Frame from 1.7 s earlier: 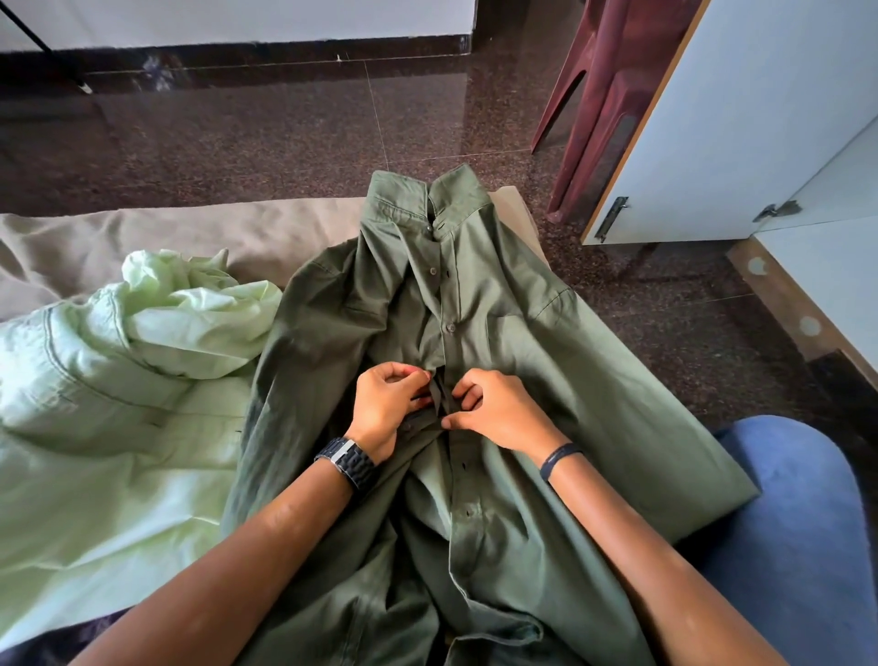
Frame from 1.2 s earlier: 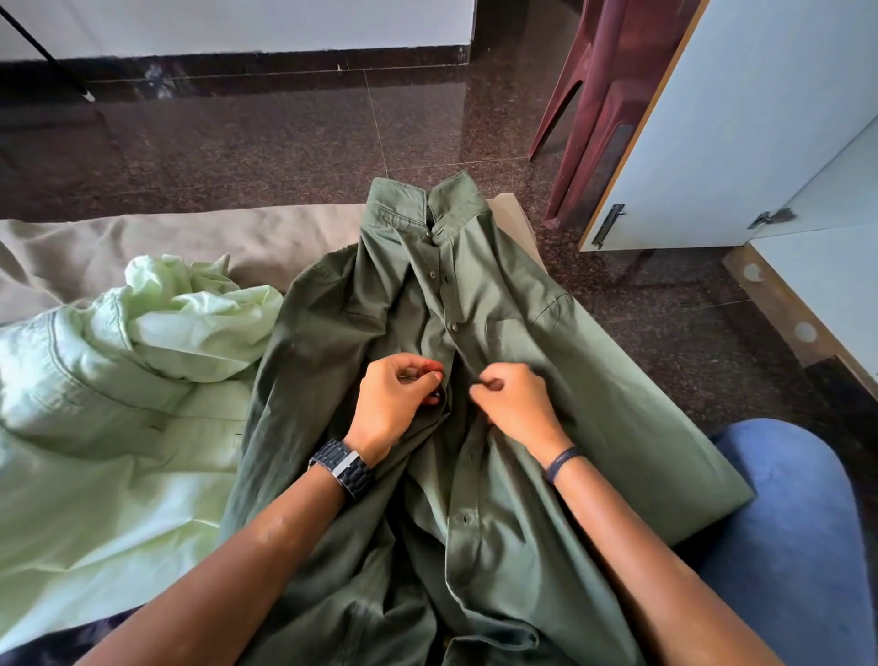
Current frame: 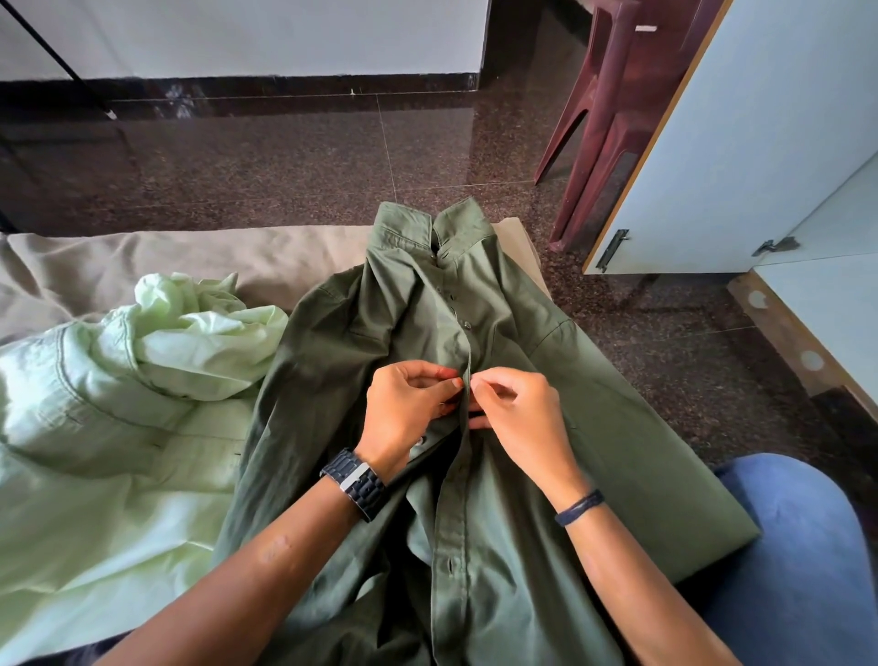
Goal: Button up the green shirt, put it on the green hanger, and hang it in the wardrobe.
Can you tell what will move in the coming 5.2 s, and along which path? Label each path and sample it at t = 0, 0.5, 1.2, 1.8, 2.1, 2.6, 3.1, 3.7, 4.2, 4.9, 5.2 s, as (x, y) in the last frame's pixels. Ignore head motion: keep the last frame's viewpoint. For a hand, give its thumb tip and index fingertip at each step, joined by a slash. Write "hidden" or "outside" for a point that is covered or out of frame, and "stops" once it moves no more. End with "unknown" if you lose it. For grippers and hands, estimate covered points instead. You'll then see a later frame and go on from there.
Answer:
olive green button-up shirt: (456, 467) (456, 467) (459, 468) (458, 476) (457, 478) (466, 468) (471, 463) stops
left hand: (460, 380)/(457, 379) (458, 379)/(455, 373) (417, 443)/(439, 424) (440, 466)/(444, 457) (444, 473)/(442, 468) (456, 451)/(460, 442) (464, 439)/(469, 435) (478, 449)/(481, 446) (474, 447)/(479, 444) (476, 451)/(479, 448) (478, 445)/(489, 447)
right hand: (477, 382)/(464, 389) (467, 390)/(465, 389) (431, 481)/(462, 461) (475, 493)/(469, 474) (484, 498)/(471, 481) (500, 456)/(480, 434) (503, 461)/(479, 441) (483, 444)/(494, 427) (480, 446)/(492, 427) (494, 442)/(493, 422) (487, 455)/(493, 424)

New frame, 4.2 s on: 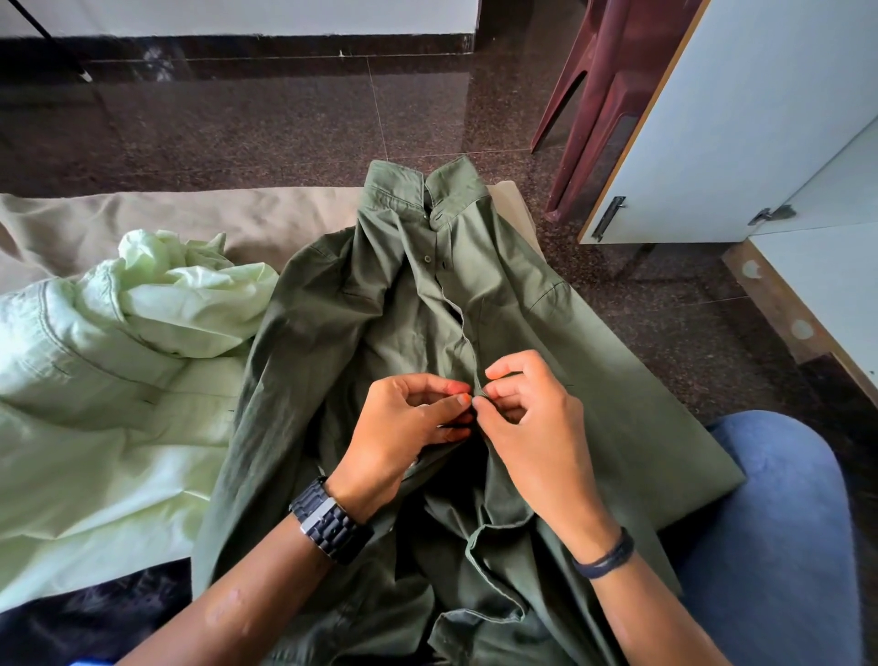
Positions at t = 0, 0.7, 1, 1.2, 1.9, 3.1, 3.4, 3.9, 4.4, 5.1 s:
olive green button-up shirt: (464, 412) (463, 412) (464, 410) (464, 410) (465, 408) (470, 427) (472, 429) (473, 426) stops
left hand: (467, 398)/(472, 395) (469, 403)/(472, 400) (471, 397)/(482, 400) (477, 395)/(473, 391) (467, 400)/(469, 392) (432, 471)/(430, 471) (467, 464)/(469, 471) (477, 462)/(478, 468) (478, 455)/(486, 466) (498, 455)/(498, 456)
right hand: (473, 397)/(485, 378) (487, 393)/(486, 373) (480, 407)/(486, 375) (478, 407)/(481, 377) (488, 396)/(497, 381) (480, 512)/(516, 527) (482, 480)/(501, 489) (513, 469)/(522, 477) (494, 454)/(488, 468) (484, 462)/(496, 469)

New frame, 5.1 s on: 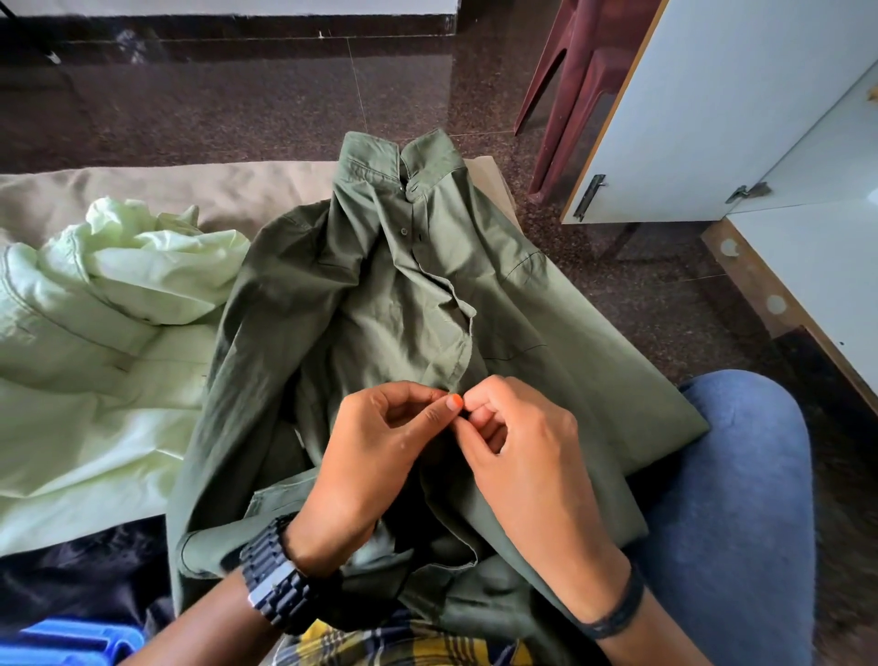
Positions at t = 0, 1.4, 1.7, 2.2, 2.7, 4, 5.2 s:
olive green button-up shirt: (439, 371) (444, 373) (433, 378) (428, 391) (433, 406) (441, 403) (432, 398)
left hand: (462, 399)/(465, 403) (437, 421)/(439, 409) (406, 481)/(395, 457) (363, 479)/(346, 471) (451, 523)/(433, 472) (447, 476)/(455, 483) (444, 440)/(454, 454)
right hand: (452, 410)/(462, 415) (484, 389)/(482, 374) (394, 540)/(405, 513) (452, 491)/(464, 506) (434, 491)/(445, 471) (469, 479)/(449, 474) (447, 452)/(453, 463)

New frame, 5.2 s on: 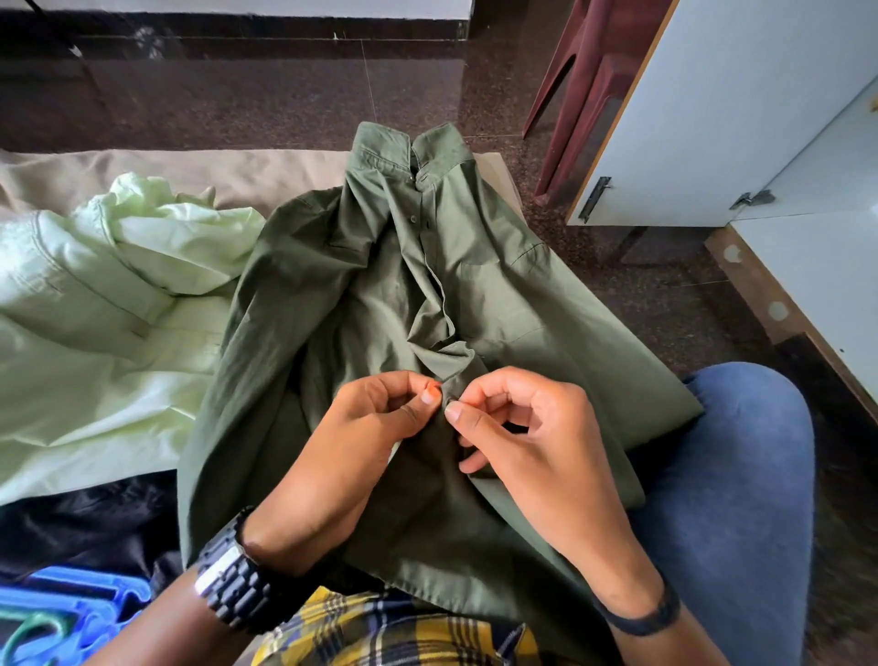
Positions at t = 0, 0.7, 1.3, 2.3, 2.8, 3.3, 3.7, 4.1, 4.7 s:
olive green button-up shirt: (436, 360) (436, 359) (436, 358) (430, 325) stops
green plastic hanger: (33, 634) (33, 634) (33, 634) (33, 634) (33, 634) outside outside hidden (41, 126)
left hand: (446, 395)/(455, 408) (457, 404)/(448, 398) (449, 380)/(448, 397) outside outside outside outside outside (116, 287)/(51, 234)
right hand: (449, 407)/(454, 417) (460, 389)/(454, 396) (458, 388)/(456, 399) outside (3, 615)/(24, 573) outside/(16, 601) outside outside (182, 247)/(153, 231)

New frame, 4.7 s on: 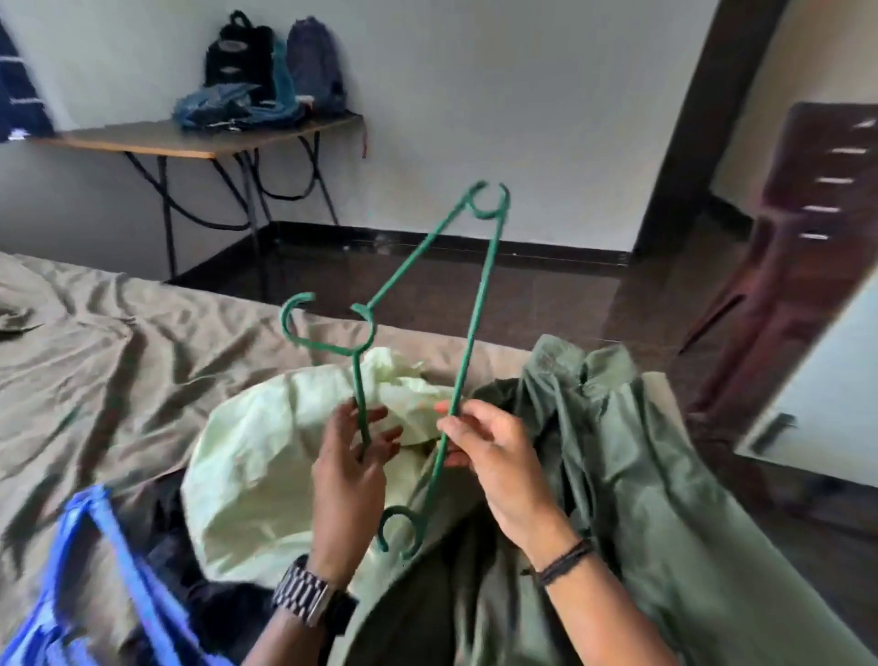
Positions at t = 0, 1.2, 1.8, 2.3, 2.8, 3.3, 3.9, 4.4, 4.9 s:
olive green button-up shirt: (597, 529) (597, 529) (597, 529) (577, 510) (575, 506) (577, 502) (579, 502) (580, 504) (578, 511)
green plastic hanger: (416, 350) (575, 411) (568, 441) (575, 465) stops
left hand: (381, 434)/(367, 394) (524, 389)/(539, 374) (506, 400)/(512, 400) (568, 339)/(563, 330) (546, 358)/(539, 355) (534, 345)/(537, 346) (526, 347)/(538, 352) (540, 338)/(556, 350) (539, 356)/(541, 345)
right hand: (438, 421)/(429, 409) (633, 397)/(631, 379) (617, 437)/(625, 441) (628, 355)/(620, 356) (602, 340)/(609, 354) (655, 375)/(653, 358) (632, 346)/(630, 363) (649, 351)/(636, 361) (639, 375)/(642, 363)

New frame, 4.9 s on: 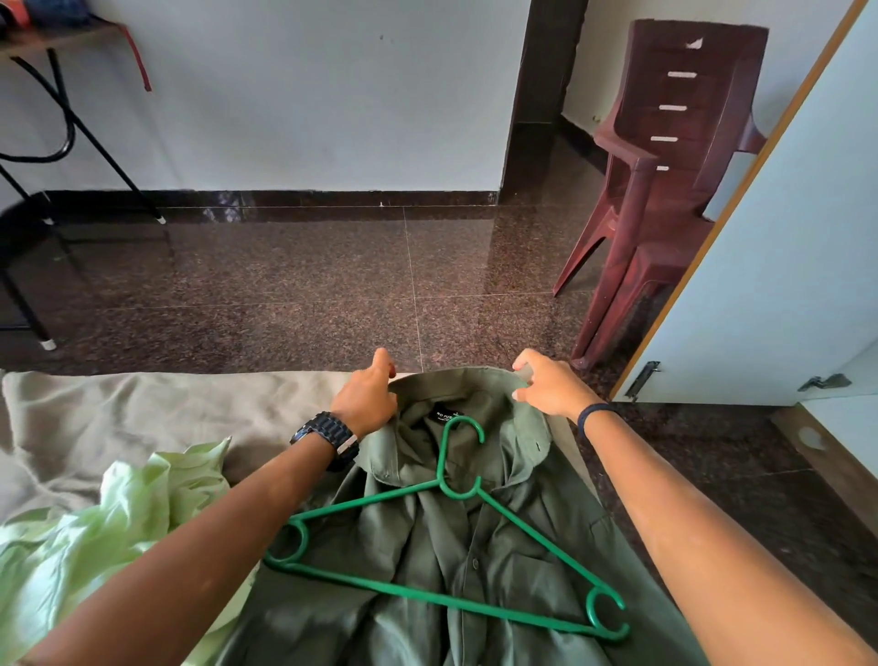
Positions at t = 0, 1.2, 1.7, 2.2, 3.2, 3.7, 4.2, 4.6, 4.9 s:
olive green button-up shirt: (466, 570) (466, 600) (466, 605) (469, 598) (460, 589) (464, 588) (464, 587) (478, 575) (478, 576)
green plastic hanger: (454, 544) (456, 539) (501, 475) (584, 389) (428, 431) (424, 418) stops
left hand: (390, 392)/(391, 374) (409, 416)/(412, 398) (374, 429)/(391, 401) (376, 424)/(390, 387) (403, 361)/(402, 370) (396, 351)/(401, 348) (386, 344)/(391, 343) (382, 344)/(384, 344) (397, 343)/(398, 346)
right hand: (512, 392)/(514, 372) (493, 482)/(491, 481) (537, 425)/(526, 425) (602, 347)/(589, 339) (446, 391)/(439, 390) (552, 382)/(559, 389) (541, 429)/(546, 417) (579, 408)/(583, 397) (568, 383)/(564, 379)

